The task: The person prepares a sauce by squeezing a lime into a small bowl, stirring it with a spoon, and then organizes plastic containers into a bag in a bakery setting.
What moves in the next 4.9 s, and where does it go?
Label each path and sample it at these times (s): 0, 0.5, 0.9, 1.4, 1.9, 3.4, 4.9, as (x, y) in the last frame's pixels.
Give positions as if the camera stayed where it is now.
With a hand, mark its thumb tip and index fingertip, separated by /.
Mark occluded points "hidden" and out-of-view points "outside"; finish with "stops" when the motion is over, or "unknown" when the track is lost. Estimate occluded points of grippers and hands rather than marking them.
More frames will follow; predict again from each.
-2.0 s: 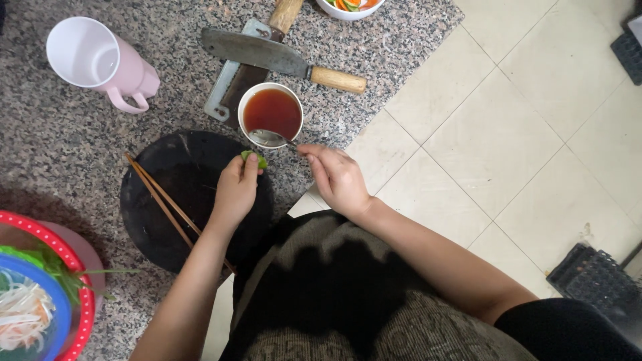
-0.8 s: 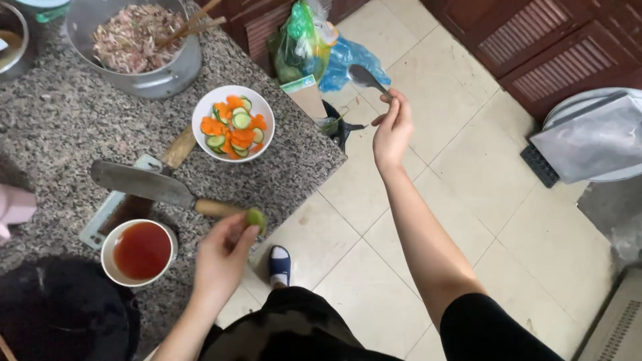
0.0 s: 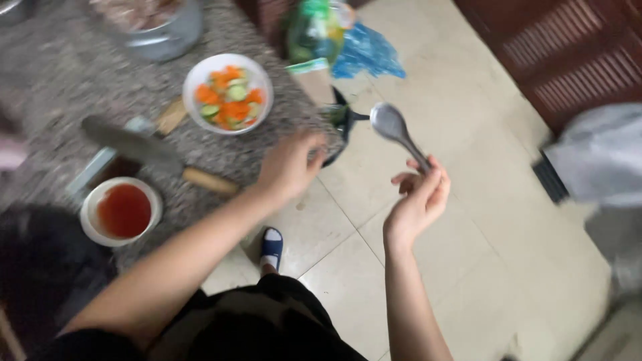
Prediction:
metal spoon: (403, 137) (117, 204) (129, 200) (130, 204) (149, 211) (162, 202) (139, 200)
left hand: (320, 152)/(318, 140) (95, 288)/(35, 272) (129, 259)/(40, 215) (136, 247)/(51, 191) (128, 253)/(53, 186) (130, 252)/(52, 188) (129, 252)/(48, 189)
right hand: (433, 171)/(426, 157) (164, 211)/(151, 203) (150, 195)/(147, 193) (140, 192)/(145, 191) (159, 190)/(162, 193) (189, 188)/(184, 190) (153, 185)/(153, 187)

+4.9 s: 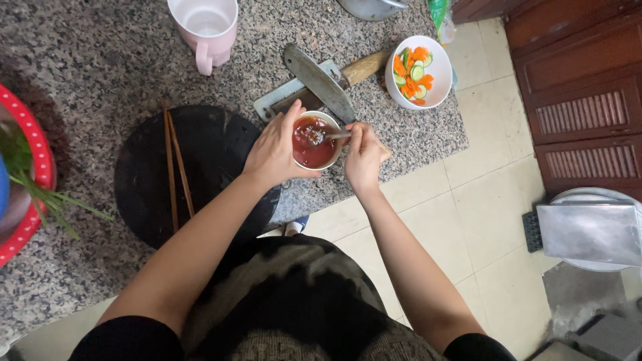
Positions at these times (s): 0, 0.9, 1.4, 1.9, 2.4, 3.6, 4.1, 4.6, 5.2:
metal spoon: (333, 135) (338, 137) (334, 137) (336, 139) (340, 127) (339, 128) (335, 149) (337, 135) (337, 132)
right hand: (357, 128)/(349, 128) (358, 122)/(352, 127) (357, 124)/(348, 128) (373, 132)/(362, 134) (368, 137)/(360, 134) (366, 143)/(359, 140) (359, 143)/(352, 144) (357, 135)/(351, 134) (359, 128)/(351, 128)

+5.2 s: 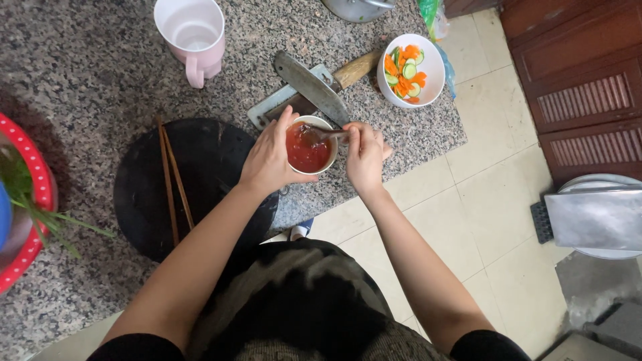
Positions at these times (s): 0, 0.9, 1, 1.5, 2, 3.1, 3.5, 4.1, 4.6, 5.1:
metal spoon: (331, 134) (333, 146) (335, 142) (336, 142) (337, 142) (331, 145) (328, 145) (333, 128) (322, 149) (336, 137)
right hand: (352, 130)/(345, 130) (353, 132)/(346, 135) (355, 129)/(348, 132) (352, 129)/(347, 132) (353, 131)/(348, 134) (352, 132)/(345, 135) (363, 136)/(353, 139) (362, 142)/(355, 140) (355, 144)/(345, 144) (375, 145)/(366, 141)

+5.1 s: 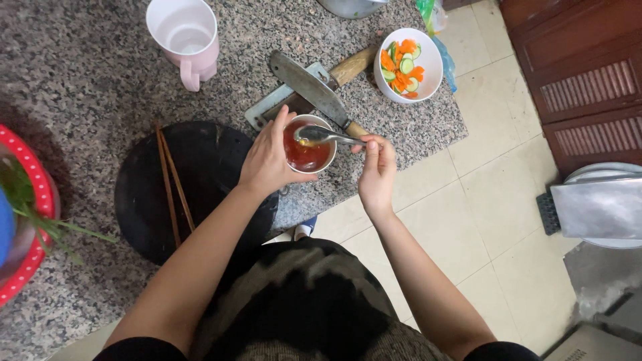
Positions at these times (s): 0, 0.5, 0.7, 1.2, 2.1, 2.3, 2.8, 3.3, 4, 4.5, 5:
metal spoon: (332, 136) (328, 136) (324, 149) (326, 143) (319, 150) (322, 146) (332, 130) (319, 149) (340, 131) (336, 134) (321, 151)
pink plastic mug: (186, 40) (186, 40) (186, 40) (186, 40) (186, 40) (186, 40) (186, 40) (186, 40) (186, 40) (187, 38) (198, 51)
left hand: (315, 180)/(280, 105) (315, 182)/(280, 106) (314, 180)/(280, 106) (314, 180)/(281, 106) (314, 180)/(280, 105) (314, 180)/(280, 105) (314, 180)/(281, 106) (314, 179)/(280, 105) (299, 166)/(243, 93) (184, 70)/(195, 82) (168, 77)/(181, 82)
right hand: (371, 143)/(362, 139) (351, 144)/(345, 141) (349, 144)/(341, 144) (362, 144)/(353, 143) (350, 145)/(340, 146) (358, 145)/(347, 145) (360, 144)/(354, 140) (351, 146)/(341, 146) (375, 161)/(367, 156) (358, 154)/(354, 146) (353, 154)/(343, 150)

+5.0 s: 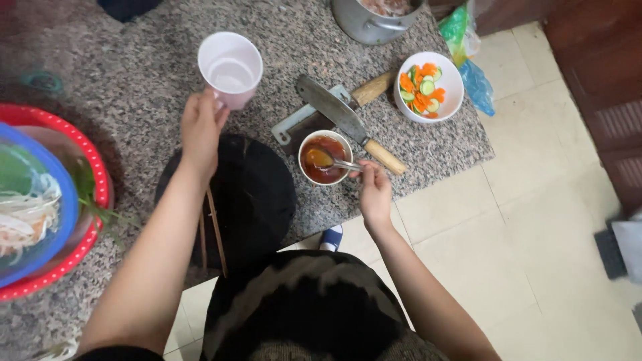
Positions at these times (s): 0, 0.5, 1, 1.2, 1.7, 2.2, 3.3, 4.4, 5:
metal spoon: (338, 162) (329, 155) (323, 154) (330, 164) (321, 151) (346, 134) (352, 122) stops
pink plastic mug: (231, 70) (212, 151) (218, 254) (238, 273) (245, 297) (293, 228) (306, 189) stops
left hand: (205, 92)/(217, 96) (191, 185)/(206, 184) (202, 283)/(216, 284) (220, 305)/(231, 293) (242, 323)/(253, 318) (294, 251)/(301, 250) (316, 192)/(307, 201) (321, 187)/(309, 197) (322, 185)/(311, 197)
right hand: (368, 166)/(359, 162) (347, 163)/(337, 160) (344, 153)/(338, 153) (348, 162)/(341, 160) (340, 137)/(334, 134) (375, 122)/(364, 116) stops

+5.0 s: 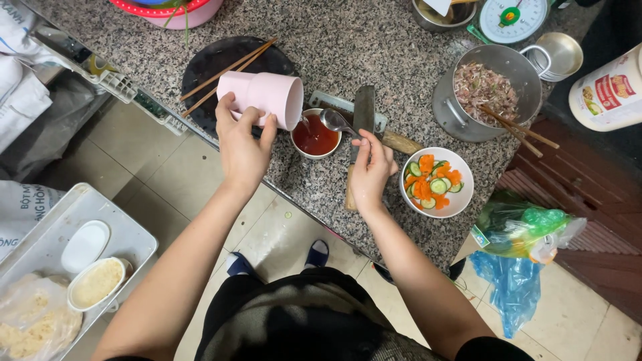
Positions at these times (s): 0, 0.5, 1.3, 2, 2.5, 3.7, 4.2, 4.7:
metal spoon: (347, 128) (345, 126) (345, 126) (333, 135) (330, 135) (335, 124) (339, 135) (318, 124)
pink plastic mug: (262, 98) (260, 93) (261, 95) (240, 116) (211, 152) (209, 165) (226, 149) (168, 161)
left hand: (274, 120)/(261, 119) (273, 117)/(261, 115) (272, 115)/(260, 115) (219, 134)/(227, 143) (190, 174)/(200, 180) (187, 188)/(198, 193) (202, 167)/(215, 171) (143, 181)/(162, 189)
right hand: (363, 142)/(360, 131) (360, 141)/(357, 130) (358, 142)/(356, 131) (346, 139)/(343, 132) (359, 139)/(351, 135) (355, 140)/(348, 133) (351, 143)/(352, 135) (303, 118)/(336, 87)

